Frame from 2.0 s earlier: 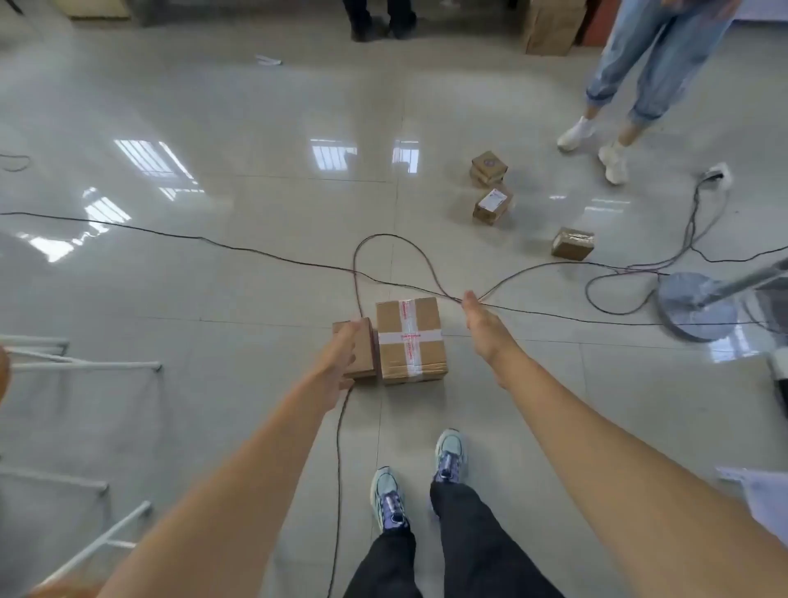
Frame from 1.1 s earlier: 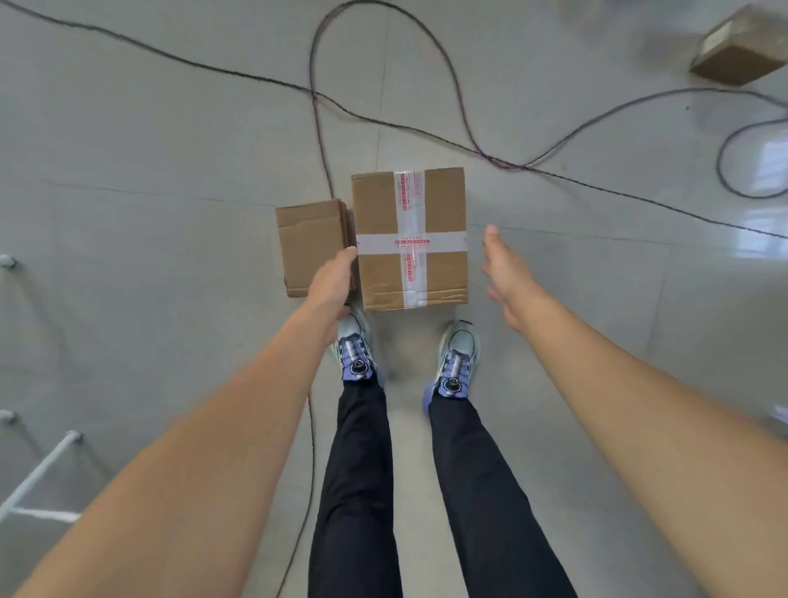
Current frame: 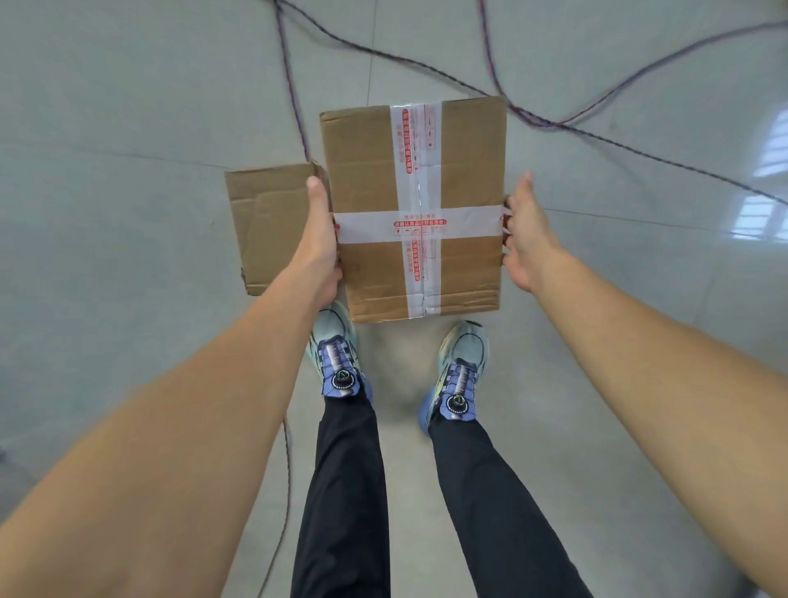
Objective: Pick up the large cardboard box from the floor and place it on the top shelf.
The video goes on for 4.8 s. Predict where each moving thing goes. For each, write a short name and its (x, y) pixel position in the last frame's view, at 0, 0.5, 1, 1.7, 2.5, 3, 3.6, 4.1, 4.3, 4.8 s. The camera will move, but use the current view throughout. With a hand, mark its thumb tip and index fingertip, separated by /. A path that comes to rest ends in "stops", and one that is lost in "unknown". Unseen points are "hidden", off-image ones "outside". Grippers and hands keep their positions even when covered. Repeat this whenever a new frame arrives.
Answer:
large taped cardboard box: (417, 212) (424, 113) hidden hidden hidden hidden hidden outside outside outside
left hand: (316, 173)/(364, 211) (90, 107)/(311, 164) unknown
right hand: (525, 180)/(477, 208) outside/(641, 72) unknown

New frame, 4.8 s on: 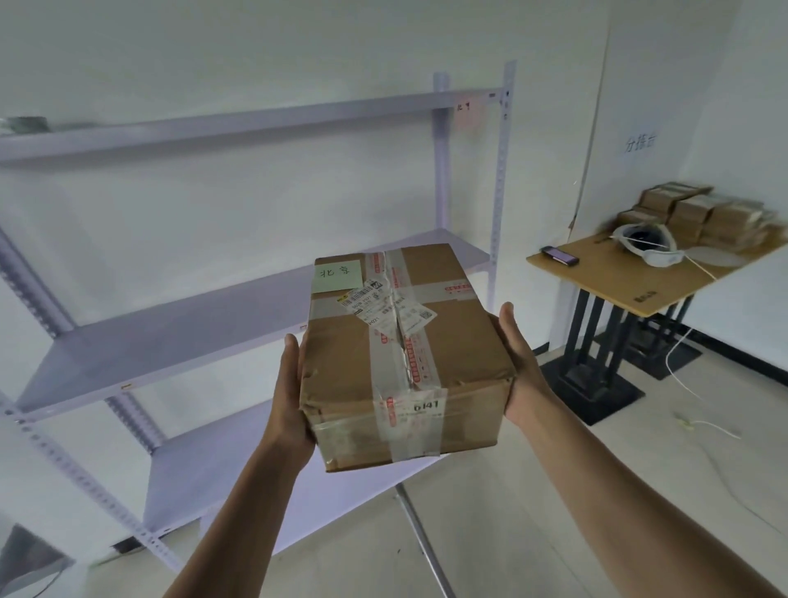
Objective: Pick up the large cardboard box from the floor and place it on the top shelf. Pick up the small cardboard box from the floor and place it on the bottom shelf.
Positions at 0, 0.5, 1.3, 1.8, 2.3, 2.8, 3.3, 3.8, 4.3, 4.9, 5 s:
large taped cardboard box: (401, 355) (427, 325) (415, 286) (404, 274) (387, 288) (383, 291) (388, 285) (388, 285) hidden hidden hidden
left hand: (296, 342)/(351, 345) (386, 277)/(419, 283) (370, 226)/(394, 232) (379, 215)/(400, 220) (385, 226)/(401, 232) (383, 216)/(380, 231) (340, 222)/(332, 233) (243, 334)/(228, 344) outside unknown
right hand: (502, 307)/(457, 316) (544, 245)/(508, 259) (473, 203)/(454, 211) (466, 192)/(450, 203) (459, 203)/(442, 213) (461, 196)/(446, 206) (413, 171)/(399, 182) (306, 246)/(285, 261) (142, 444)/(109, 486) outside outside

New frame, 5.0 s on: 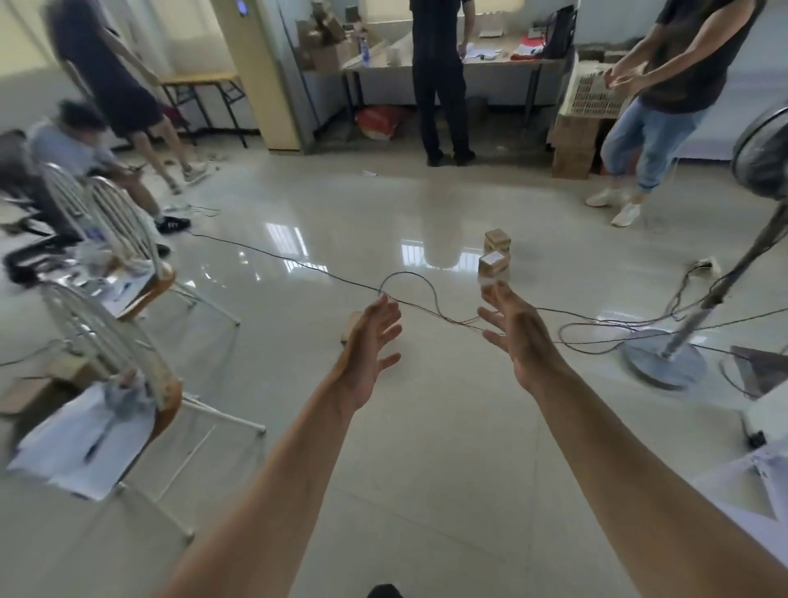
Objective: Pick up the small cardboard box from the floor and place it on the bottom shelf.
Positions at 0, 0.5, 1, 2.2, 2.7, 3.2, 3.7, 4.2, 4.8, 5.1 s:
small cardboard box with white label: (351, 327) (351, 327) (351, 327) (351, 327) (351, 327) (357, 324) (355, 271) (344, 210) (341, 164) (346, 147)
left hand: (388, 298)/(402, 306) (288, 278)/(304, 285) (276, 249)/(288, 262) (330, 288)/(333, 298) (345, 311)/(345, 321) (342, 305)/(351, 319) (329, 258)/(343, 273) (314, 199)/(335, 211) (308, 149)/(326, 157) (311, 135)/(330, 143)
right hand: (498, 282)/(483, 286) (374, 249)/(371, 262) (335, 229)/(340, 244) (368, 277)/(369, 291) (374, 308)/(375, 321) (376, 308)/(367, 318) (376, 256)/(369, 264) (370, 194)/(358, 203) (372, 142)/(360, 152) (377, 129)/(365, 137)

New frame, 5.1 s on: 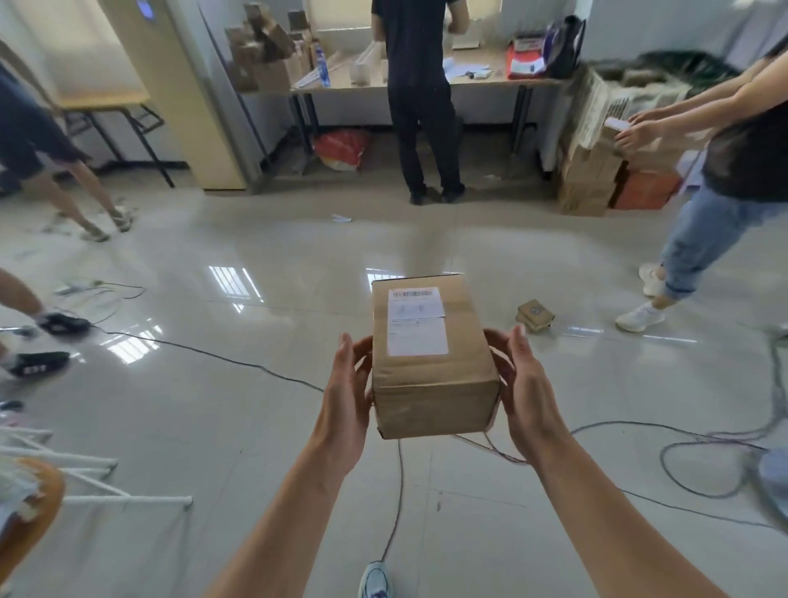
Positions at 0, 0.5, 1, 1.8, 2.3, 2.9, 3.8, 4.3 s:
small cardboard box with white label: (432, 356) (493, 318) (646, 346) hidden hidden hidden hidden hidden
left hand: (345, 337)/(385, 337) (420, 289)/(460, 283) (562, 281)/(621, 286) unknown
right hand: (520, 328)/(473, 329) (599, 308)/(550, 293) outside/(753, 344) unknown

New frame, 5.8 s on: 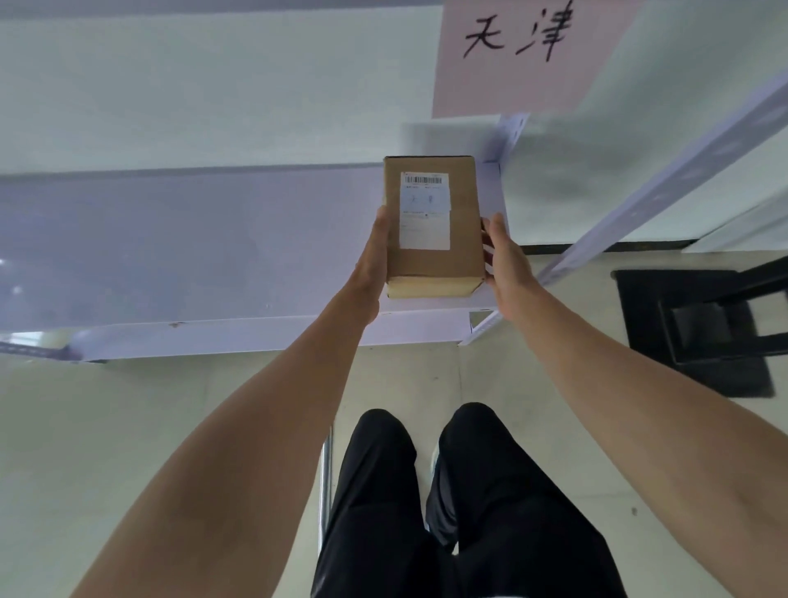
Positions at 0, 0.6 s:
left hand: (383, 209)/(414, 216) (351, 213)/(350, 216)
right hand: (490, 215)/(467, 224) (526, 190)/(522, 183)

